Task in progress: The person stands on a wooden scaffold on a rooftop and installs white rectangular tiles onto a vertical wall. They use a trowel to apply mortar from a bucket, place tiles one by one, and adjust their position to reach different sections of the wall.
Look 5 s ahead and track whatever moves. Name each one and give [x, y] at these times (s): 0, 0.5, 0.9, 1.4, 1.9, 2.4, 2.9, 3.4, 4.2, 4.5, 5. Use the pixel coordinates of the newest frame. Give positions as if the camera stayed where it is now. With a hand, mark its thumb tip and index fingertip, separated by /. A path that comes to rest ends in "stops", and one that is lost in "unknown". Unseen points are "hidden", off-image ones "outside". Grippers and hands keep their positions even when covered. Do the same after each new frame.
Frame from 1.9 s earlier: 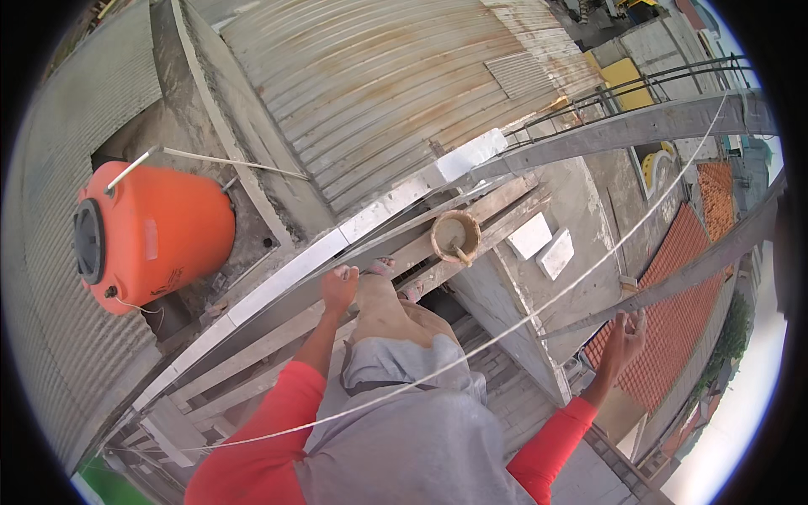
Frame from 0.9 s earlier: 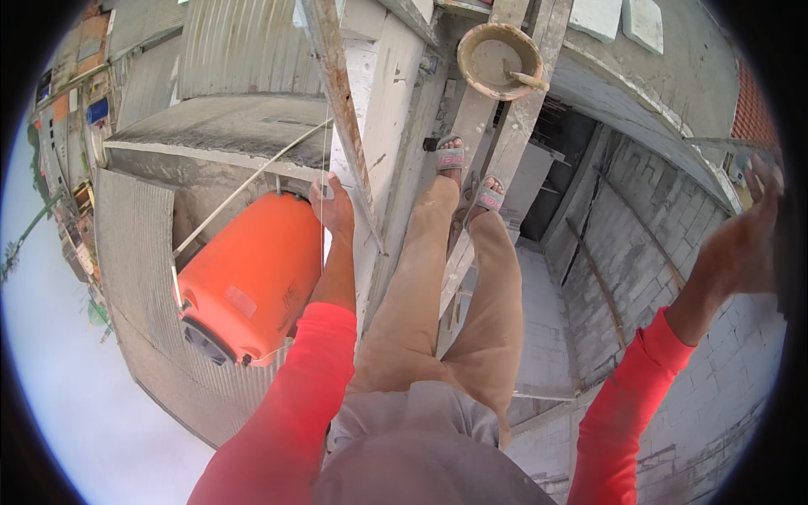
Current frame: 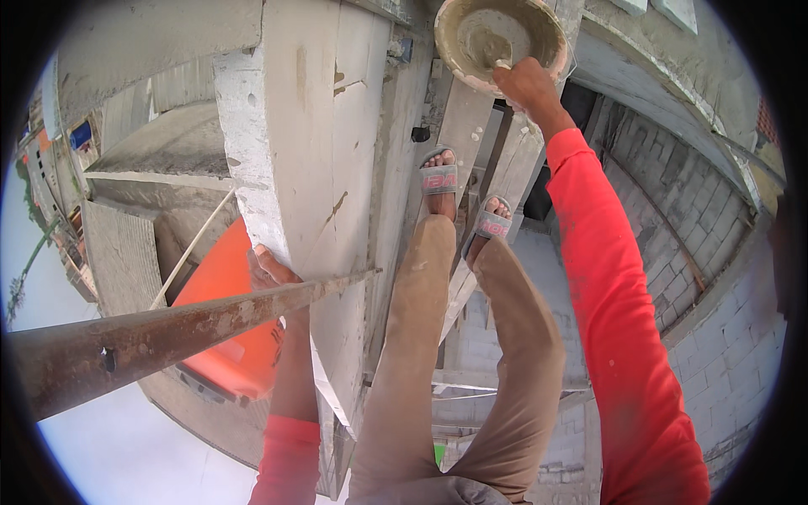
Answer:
mortar trowel with wooden handle: [501, 61] [469, 89] [444, 141] [451, 113] [354, 236] [322, 182] [307, 209] [304, 220] [440, 142] [522, 57] [502, 60]
left hand: [265, 248]/[267, 260] [257, 250]/[263, 255] [258, 251]/[263, 258] [274, 250]/[262, 255] [266, 242]/[276, 246] [262, 268]/[282, 267] [260, 264]/[281, 266] [261, 266]/[284, 269] [261, 264]/[283, 269] [273, 267]/[276, 272] [277, 273]/[275, 276]
right hand: [497, 78]/[510, 88] [439, 131]/[460, 129] [423, 182]/[439, 175] [440, 126]/[425, 147] [404, 260]/[417, 230] [373, 232]/[391, 207] [354, 239]/[372, 207] [345, 233]/[365, 201] [448, 194]/[477, 190] [539, 91]/[548, 80] [506, 82]/[523, 84]

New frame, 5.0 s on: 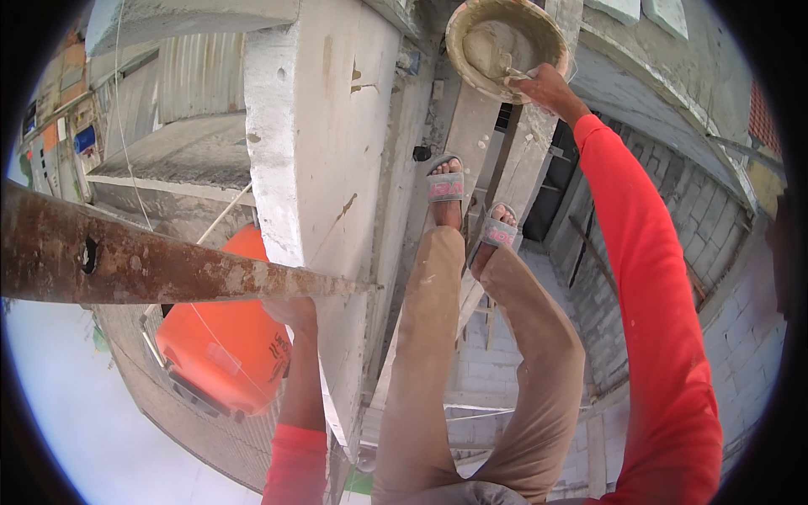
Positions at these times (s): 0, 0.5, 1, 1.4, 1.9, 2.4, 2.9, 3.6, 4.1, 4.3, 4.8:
mortar trowel with wooden handle: [508, 68] [492, 85] [307, 174] [338, 240] [537, 64] [522, 81] [362, 128] [327, 45] [546, 59] [516, 60] [519, 98]
left hand: [282, 274]/[279, 278] [267, 259]/[286, 266] [272, 255]/[288, 261] [272, 254]/[290, 260] [270, 260]/[290, 266] [281, 264]/[280, 267] [264, 269]/[284, 260] [266, 268]/[284, 255] [269, 267]/[284, 270] [274, 270]/[280, 274] [267, 268]/[282, 262]
right hand: [512, 89]/[527, 92] [524, 141]/[534, 142] [327, 190]/[339, 244] [362, 250]/[377, 290] [549, 97]/[566, 97] [543, 109]/[556, 113] [450, 111]/[407, 86] [419, 23]/outside [577, 79]/[581, 75] [533, 69]/[538, 64] [571, 135]/[581, 125]

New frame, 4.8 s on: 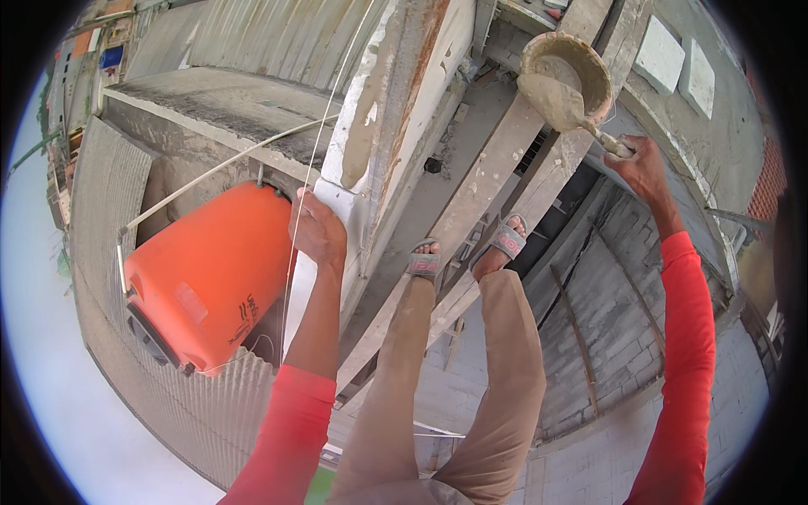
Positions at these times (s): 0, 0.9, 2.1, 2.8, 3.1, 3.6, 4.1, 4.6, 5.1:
mortar trowel with wooden handle: [573, 116] [342, 275] [322, 322] [594, 132] [590, 85] [575, 104] outside outside [542, 8]
left hand: [304, 191]/[313, 195] [351, 368]/[350, 360] [356, 392]/[364, 390] [300, 322]/[283, 314] [295, 324]/[277, 318] [296, 322]/[280, 316] [307, 316]/[287, 311] [310, 315]/[289, 309] unknown
right hand: [608, 155]/[615, 151] [350, 321]/[356, 332] [321, 345]/[319, 357] [601, 176]/[613, 171] [588, 104]/[594, 98] [587, 147]/[593, 153] [606, 9]/[611, 10] outside/[621, 2] [592, 18]/[608, 20]

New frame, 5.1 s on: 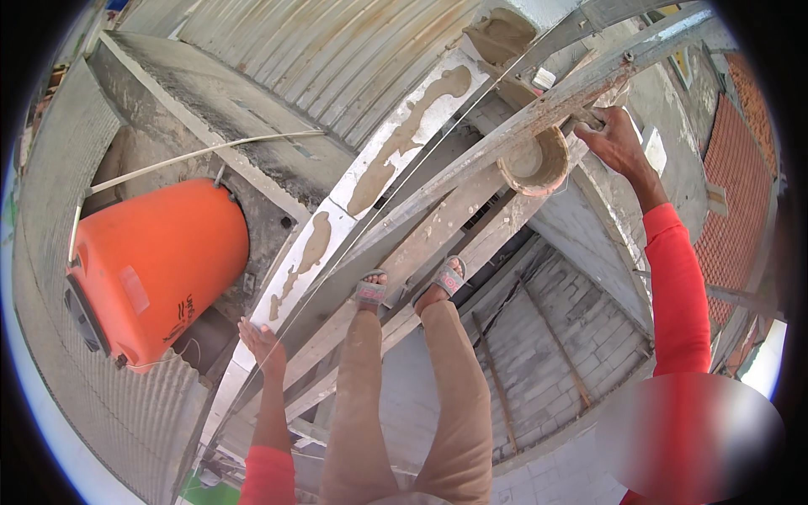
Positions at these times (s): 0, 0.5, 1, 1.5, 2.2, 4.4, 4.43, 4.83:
mortar trowel with wooden handle: [540, 105] [558, 170] [546, 175] [536, 180] [565, 75] [553, 176] [552, 178] [517, 172]
right hand: [576, 123]/[586, 124] [577, 194]/[588, 202] [553, 187]/[556, 186] [546, 213]/[558, 205] [621, 110]/[613, 120] [571, 210]/[574, 196] [572, 217]/[574, 204] [498, 214]/[503, 207]

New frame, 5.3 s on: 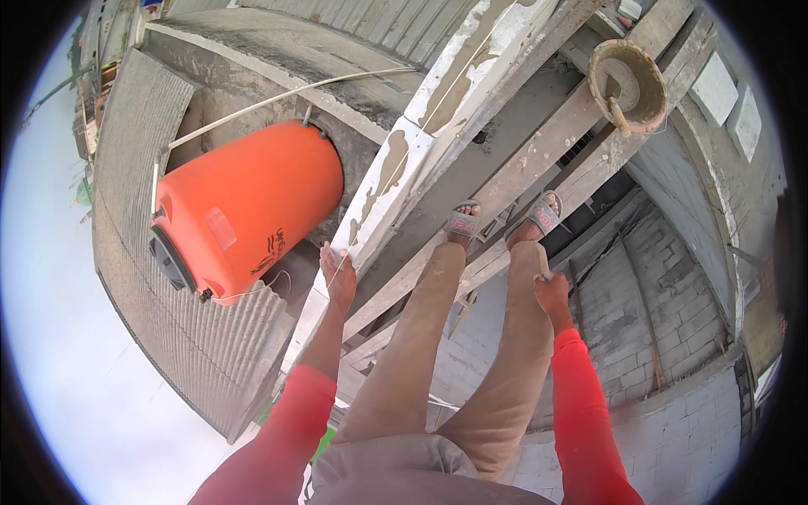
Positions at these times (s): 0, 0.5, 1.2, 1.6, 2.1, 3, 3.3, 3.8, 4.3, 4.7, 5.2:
round mortar bucket: [627, 87] [627, 87] [627, 87] [627, 87] [609, 112] [517, 213] stops
left hand: [344, 251]/[326, 240] [336, 243]/[332, 235] [337, 237]/[329, 231] [323, 244]/[317, 237] [316, 249]/[308, 244] [326, 238]/[319, 231] [334, 234]/[324, 227] [339, 226]/[330, 219] [337, 223]/[321, 216] [335, 224]/[319, 212] [336, 246]/[311, 232]
right hand: [538, 278]/[541, 282] [526, 270]/[530, 280] [486, 288]/[482, 289] [586, 152]/[581, 152] [600, 137]/[591, 129] [489, 244]/[484, 238] [447, 284]/[445, 282] [427, 350]/[426, 345] [435, 370]/[435, 365] [417, 400]/[419, 396] [432, 398]/[438, 391]

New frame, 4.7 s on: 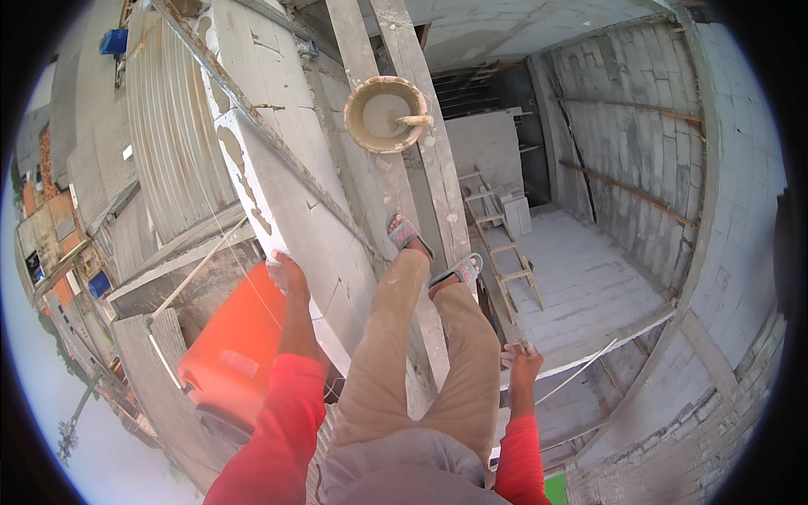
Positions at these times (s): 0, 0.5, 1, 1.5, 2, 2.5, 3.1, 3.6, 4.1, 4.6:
left hand: [273, 251]/[268, 263] [298, 275]/[280, 287] [326, 287]/[289, 286] [329, 285]/[287, 284] [323, 287]/[282, 284] [370, 336]/[364, 330] [390, 343]/[385, 344] [426, 340]/[415, 321] [486, 375]/[475, 356] [432, 385]/[422, 366]
right hand: [514, 343]/[514, 339] [503, 309]/[504, 299] [531, 393]/[532, 387] [507, 397]/[509, 390] [504, 406]/[504, 401] [489, 417]/[487, 415] [478, 420]/[474, 419] [467, 429]/[462, 427] [433, 438]/[427, 436] [429, 443]/[424, 441]

